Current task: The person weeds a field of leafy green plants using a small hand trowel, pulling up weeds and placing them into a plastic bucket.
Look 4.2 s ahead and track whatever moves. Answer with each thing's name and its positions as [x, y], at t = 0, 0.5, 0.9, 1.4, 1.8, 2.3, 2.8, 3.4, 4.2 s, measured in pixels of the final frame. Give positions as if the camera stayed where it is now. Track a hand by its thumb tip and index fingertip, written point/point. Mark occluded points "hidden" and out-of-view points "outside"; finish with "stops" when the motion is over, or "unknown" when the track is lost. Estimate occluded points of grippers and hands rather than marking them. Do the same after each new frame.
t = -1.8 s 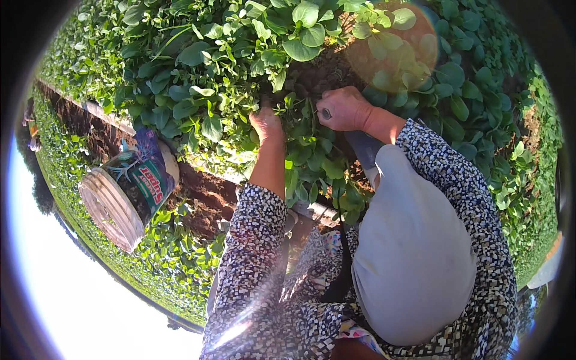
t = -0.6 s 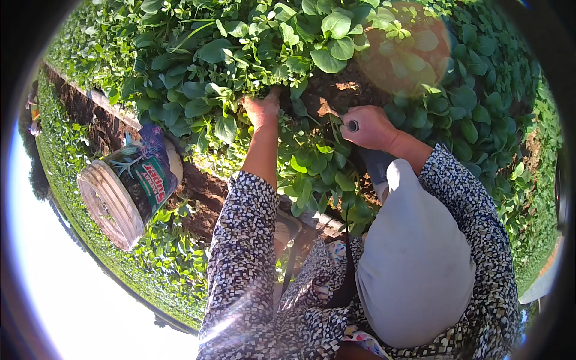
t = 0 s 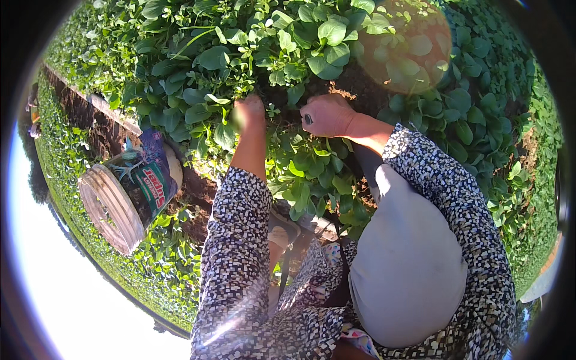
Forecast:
small metal hand trowel: [299, 110] [341, 122] [346, 112] [336, 103] [310, 94] [323, 100] [307, 105] [362, 107] [340, 107]
bunch of small-leaved weeds: [241, 86] [243, 93] [272, 64] [270, 68] [250, 73] [249, 76] [251, 81] [270, 82] [278, 64]
left hand: [254, 99]/[251, 96] [254, 107]/[251, 105] [301, 84]/[278, 67] [283, 74]/[277, 66] [267, 92]/[259, 87] [265, 105]/[260, 97] [261, 99]/[258, 90] [280, 82]/[285, 81] [298, 71]/[295, 70]
right hand: [309, 120]/[315, 120] [355, 143]/[362, 142] [354, 129]/[364, 132] [341, 120]/[345, 121] [321, 112]/[324, 108] [329, 121]/[332, 120] [311, 116]/[315, 113] [369, 126]/[378, 129] [347, 122]/[352, 123]

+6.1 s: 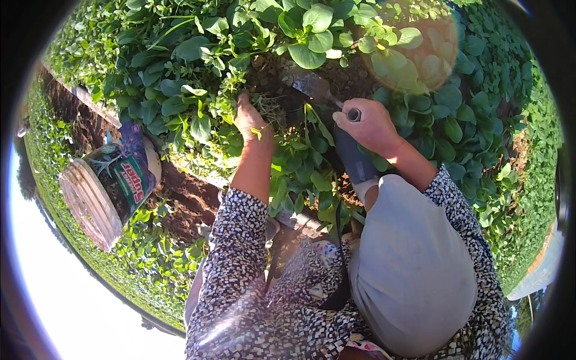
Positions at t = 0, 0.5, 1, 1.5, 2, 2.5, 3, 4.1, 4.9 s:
small metal hand trowel: [331, 98] [310, 78] [295, 79] [281, 88] [297, 80] [295, 79] [295, 80] [297, 82] [257, 98]
bunch of small-leaved weeds: [245, 90] [232, 45] [247, 39] [232, 49] [207, 101] [54, 251] [103, 182] hidden hidden
left hand: [246, 89]/[248, 81] [255, 58]/[246, 54] [267, 49]/[261, 41] [251, 56]/[246, 50] [223, 98]/[228, 96] [36, 244]/[39, 236] [86, 182]/[89, 171] [142, 135]/[134, 122] [218, 88]/[212, 88]
right hand: [336, 115]/[347, 118] [305, 90]/[321, 93] [298, 95]/[313, 98] [282, 97]/[292, 97] [304, 101]/[312, 102] [300, 100]/[311, 100] [301, 102]/[309, 101] [304, 102]/[314, 102] [263, 113]/[270, 113]

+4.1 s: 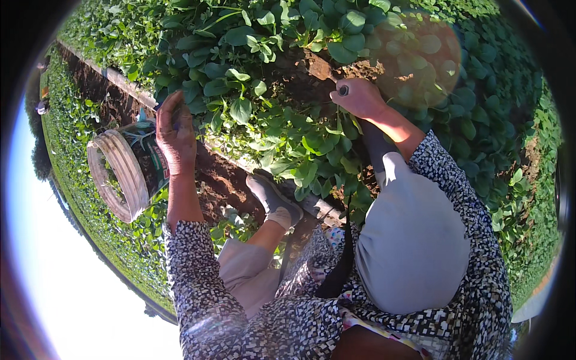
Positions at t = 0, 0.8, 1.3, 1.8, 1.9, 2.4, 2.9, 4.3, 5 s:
small metal hand trowel: [330, 77] [294, 88] [308, 86] [294, 72] [290, 74] [300, 75] [312, 75] [290, 55] [276, 58]
bunch of leafy green weeds: hidden hidden [249, 63] [246, 49] [241, 51] [233, 70] [259, 38] [243, 39] [221, 55]
left hand: [186, 109]/[180, 96] [254, 80]/[248, 79] [260, 67]/[248, 66] [260, 55]/[258, 55] [259, 61]/[256, 60] [245, 69]/[247, 63] [274, 52]/[267, 47] [264, 34]/[247, 37] [239, 52]/[238, 53]
right hand: [336, 96]/[344, 96] [298, 102]/[305, 103] [315, 99]/[325, 101] [299, 79]/[309, 82] [295, 78]/[302, 78] [309, 84]/[320, 84] [321, 88]/[335, 90] [293, 65]/[304, 66] [289, 66]/[294, 65]

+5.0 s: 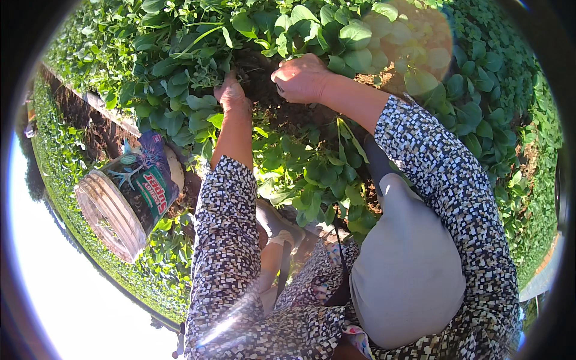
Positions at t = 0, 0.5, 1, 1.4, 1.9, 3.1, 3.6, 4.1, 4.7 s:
small metal hand trowel: [272, 74] [272, 86] [254, 84] [264, 73] [293, 87] [310, 96] [306, 100] [331, 126] [317, 119]
bunch of leafy green weeds: [211, 70] [216, 60] [201, 66] [212, 59] [209, 61] [175, 158] [96, 222] hidden hidden
left hand: [230, 66]/[229, 67] [232, 62]/[216, 59] [220, 69]/[215, 64] [222, 63]/[216, 56] [233, 58]/[224, 56] [177, 170]/[177, 162] [103, 217]/[93, 224] [278, 117]/[260, 101] [262, 116]/[259, 109]
right hand: [287, 84]/[292, 82] [281, 98]/[292, 97] [271, 101]/[273, 97] [265, 83]/[270, 82] [299, 107]/[312, 106] [317, 119]/[328, 120] [321, 117]/[323, 110] [347, 145]/[353, 144] [332, 131]/[336, 128]

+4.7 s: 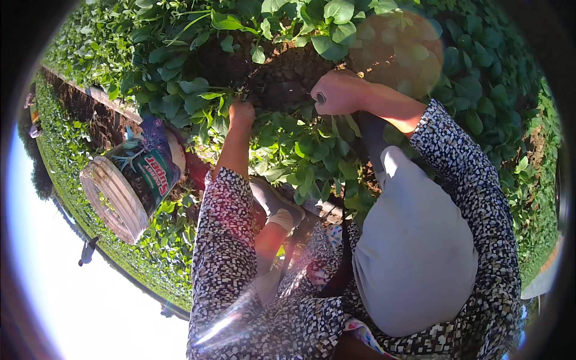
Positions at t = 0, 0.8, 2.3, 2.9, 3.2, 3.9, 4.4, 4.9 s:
small metal hand trowel: [306, 95] [339, 93] [328, 118] [320, 101] [313, 102] [367, 114] [363, 117] [350, 100]
bunch of thin weed sprigs: [240, 94] [300, 107] [279, 108] [262, 98] [260, 103] [317, 105] [316, 112] [236, 107]
left hand: [255, 98]/[252, 92] [302, 116]/[291, 108] [287, 127]/[282, 120] [263, 110]/[253, 107] [270, 111]/[264, 112] [314, 115]/[305, 107] [320, 125]/[309, 119] [234, 105]/[246, 102]
right hand: [321, 106]/[326, 104] [360, 115]/[365, 114] [344, 135]/[350, 133] [336, 122]/[341, 121] [336, 121]/[341, 119] [384, 132]/[389, 129] [380, 134]/[384, 132] [375, 111]/[390, 116]

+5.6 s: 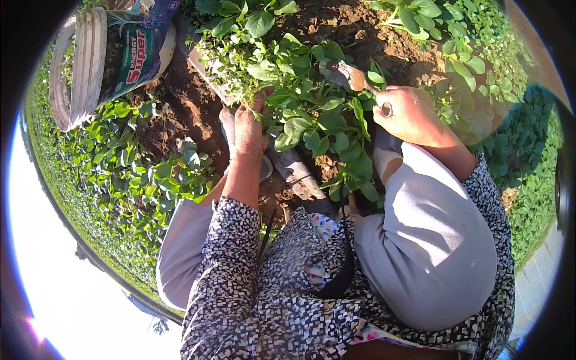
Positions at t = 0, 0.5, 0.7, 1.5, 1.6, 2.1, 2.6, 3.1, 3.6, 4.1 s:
small metal hand trowel: [364, 85] [351, 48] [348, 70] [368, 93] [365, 94] [361, 97] [367, 85] [374, 93] [388, 104] [388, 107]
bunch of thin weed sprigs: [245, 92] [317, 128] [318, 132] [311, 117] [311, 124] [305, 82] [296, 87] [293, 72] [307, 88] [320, 91]
left hand: [261, 96]/[264, 91] [328, 152]/[313, 136] [331, 155]/[317, 146] [325, 136]/[322, 121] [320, 146]/[320, 130] [313, 102]/[305, 92] [311, 108]/[299, 97] [303, 88]/[306, 86] [312, 108]/[313, 100] [335, 112]/[322, 107]
right hand: [379, 108]/[387, 108] [363, 76]/[367, 75] [367, 96]/[371, 94] [390, 118]/[393, 117] [387, 117]/[391, 117] [376, 120]/[380, 119] [381, 103]/[389, 103] [391, 112]/[395, 110] [407, 137]/[412, 133] [408, 142]/[413, 139]

